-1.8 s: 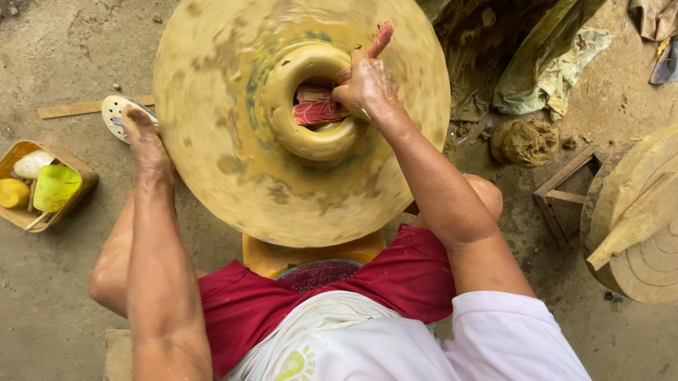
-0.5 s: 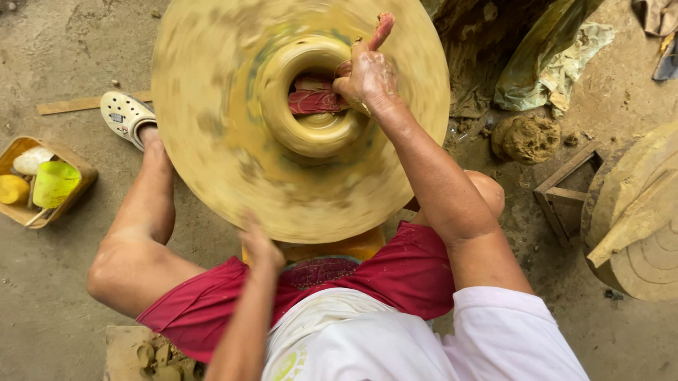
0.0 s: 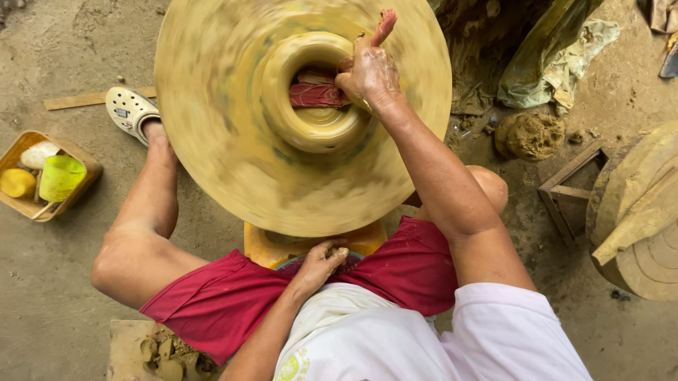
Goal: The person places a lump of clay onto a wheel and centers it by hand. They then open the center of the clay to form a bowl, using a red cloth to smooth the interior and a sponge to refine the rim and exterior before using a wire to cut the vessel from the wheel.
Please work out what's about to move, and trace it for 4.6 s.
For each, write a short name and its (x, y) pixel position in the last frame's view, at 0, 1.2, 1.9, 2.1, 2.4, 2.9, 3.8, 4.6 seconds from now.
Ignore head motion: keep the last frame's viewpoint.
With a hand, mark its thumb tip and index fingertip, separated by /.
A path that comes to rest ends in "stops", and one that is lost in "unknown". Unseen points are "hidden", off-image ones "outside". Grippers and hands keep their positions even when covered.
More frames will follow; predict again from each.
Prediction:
left hand: (346, 251)/(347, 247) (318, 227)/(321, 212) (342, 255)/(343, 249) (347, 261)/(348, 255) (219, 115)/(208, 96) (338, 252)/(338, 245) (163, 113)/(156, 106) (344, 258)/(345, 247)

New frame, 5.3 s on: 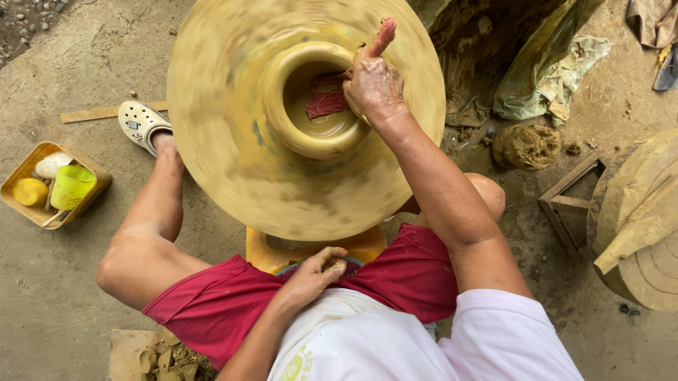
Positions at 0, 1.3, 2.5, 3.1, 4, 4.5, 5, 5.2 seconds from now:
red cloth: (328, 101) (335, 93) (333, 81) (334, 78) (337, 74) (339, 73) (339, 73) (338, 80)
left hand: (344, 264)/(347, 252) (197, 115)/(186, 105) (350, 260)/(350, 248) (352, 256)/(354, 242) (354, 258)/(356, 251) stops
right hand: (352, 76)/(365, 64) (356, 76)/(370, 65) (357, 68)/(370, 57) (358, 65)/(371, 55) (359, 64)/(372, 50) (362, 64)/(374, 52) (360, 64)/(375, 51) (349, 67)/(376, 48)

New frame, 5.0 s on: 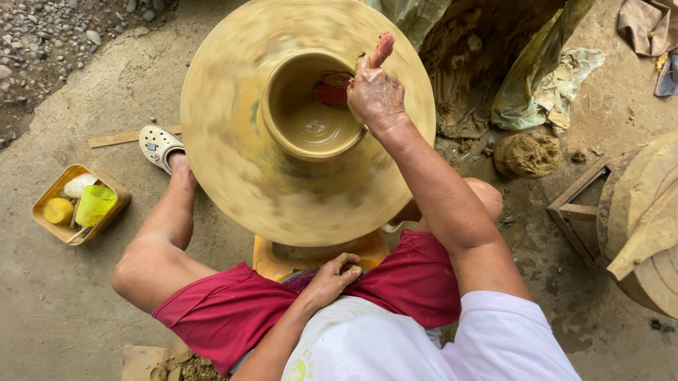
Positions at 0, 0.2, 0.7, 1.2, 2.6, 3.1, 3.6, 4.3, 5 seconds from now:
wet clay bowl: (316, 106) (317, 106) (315, 104) (315, 105) (315, 103) (314, 98) (339, 105) (339, 105) (323, 113)
red cloth: (334, 91) (333, 97) (333, 107) (331, 97) (330, 98) (331, 100) (421, 169) (489, 222) (485, 259)
left hand: (359, 271)/(359, 261) (359, 270)/(358, 261) (356, 268)/(356, 259) (356, 268)/(355, 257) (355, 266)/(353, 255) (354, 262)/(352, 250) (342, 267)/(341, 253) (335, 267)/(335, 254) (339, 275)/(335, 261)
right hand: (352, 82)/(365, 70) (342, 85)/(366, 67) (344, 81)/(360, 70) (356, 85)/(367, 69) (354, 87)/(370, 64) (359, 81)/(378, 64) unknown

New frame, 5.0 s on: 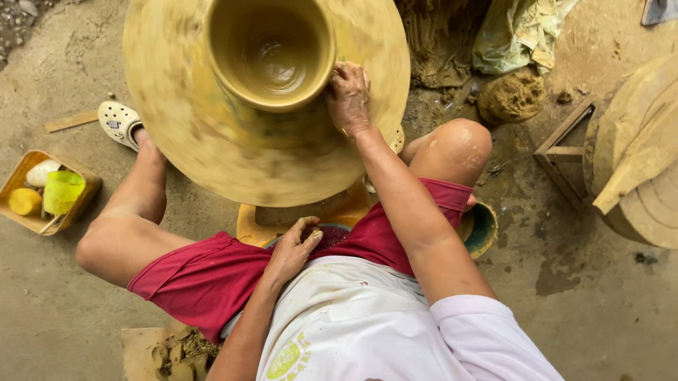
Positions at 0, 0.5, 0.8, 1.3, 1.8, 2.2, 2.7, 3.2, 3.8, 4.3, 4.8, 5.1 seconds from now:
handful of scrap clay: hidden hidden hidden hidden hidden hidden hidden hidden hidden (335, 79) (335, 90) (465, 63)
left hand: (320, 233)/(316, 221) (322, 230)/(318, 218) (322, 229)/(318, 217) (322, 229)/(318, 217) (323, 228)/(321, 216) (161, 115)/(116, 115) (321, 210)/(314, 205) (329, 218)/(327, 211) stops
right hand: (329, 89)/(325, 70) (322, 96)/(319, 76) (323, 97)/(320, 77) (322, 96)/(319, 76) (323, 96)/(317, 81) (327, 96)/(318, 76) (327, 87)/(318, 66) (324, 85)/(316, 68) (326, 87)/(317, 71) (322, 87)/(317, 74) (329, 98)/(331, 84) (478, 52)/(468, 55)

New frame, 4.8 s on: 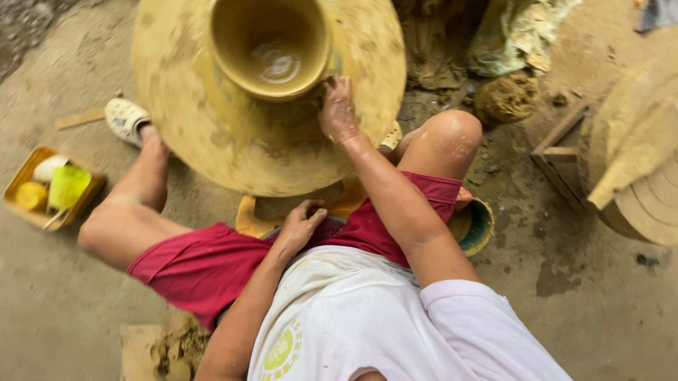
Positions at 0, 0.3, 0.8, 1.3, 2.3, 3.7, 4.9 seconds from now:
large round pottery wheel: (269, 59) (269, 59) (269, 59) (269, 59) (269, 59) (257, 70) (260, 66)
wet clay bowl: (271, 42) (262, 45) (262, 45) (262, 45) (262, 45) (262, 45) (252, 53)
handful of scrap clay: (327, 89) (447, 54) hidden hidden hidden hidden hidden
left hand: (324, 211)/(321, 203) (322, 214)/(322, 206) (318, 213)/(317, 207) (307, 214)/(306, 208) (310, 222)/(309, 212) (238, 186)/(241, 190) (320, 38)/(295, 79)
right hand: (322, 97)/(323, 83) (458, 43)/(449, 47) (580, 23)/(586, 21) (454, 224)/(457, 225) (430, 221)/(442, 213) unknown

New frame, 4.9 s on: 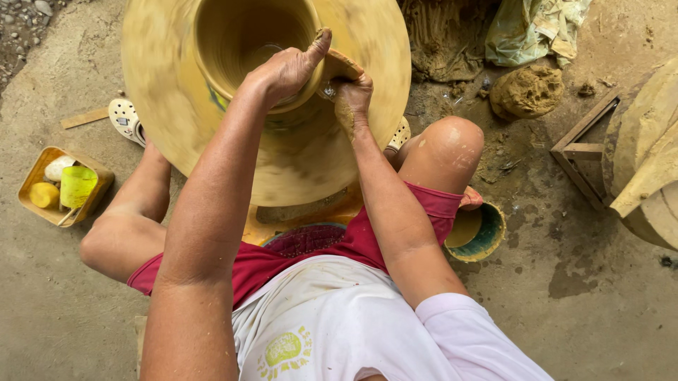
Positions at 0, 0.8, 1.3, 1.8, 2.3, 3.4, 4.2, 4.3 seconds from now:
left hand: (329, 33)/(304, 74) (339, 37)/(312, 81) (361, 50)/(325, 78) (366, 52)/(314, 62) (366, 57)/(314, 63) (365, 71)/(308, 48) (359, 73)/(310, 58) (356, 73)/(310, 61)
right hand: (335, 80)/(333, 62) (334, 79)/(333, 61) (332, 67)/(332, 54) stops

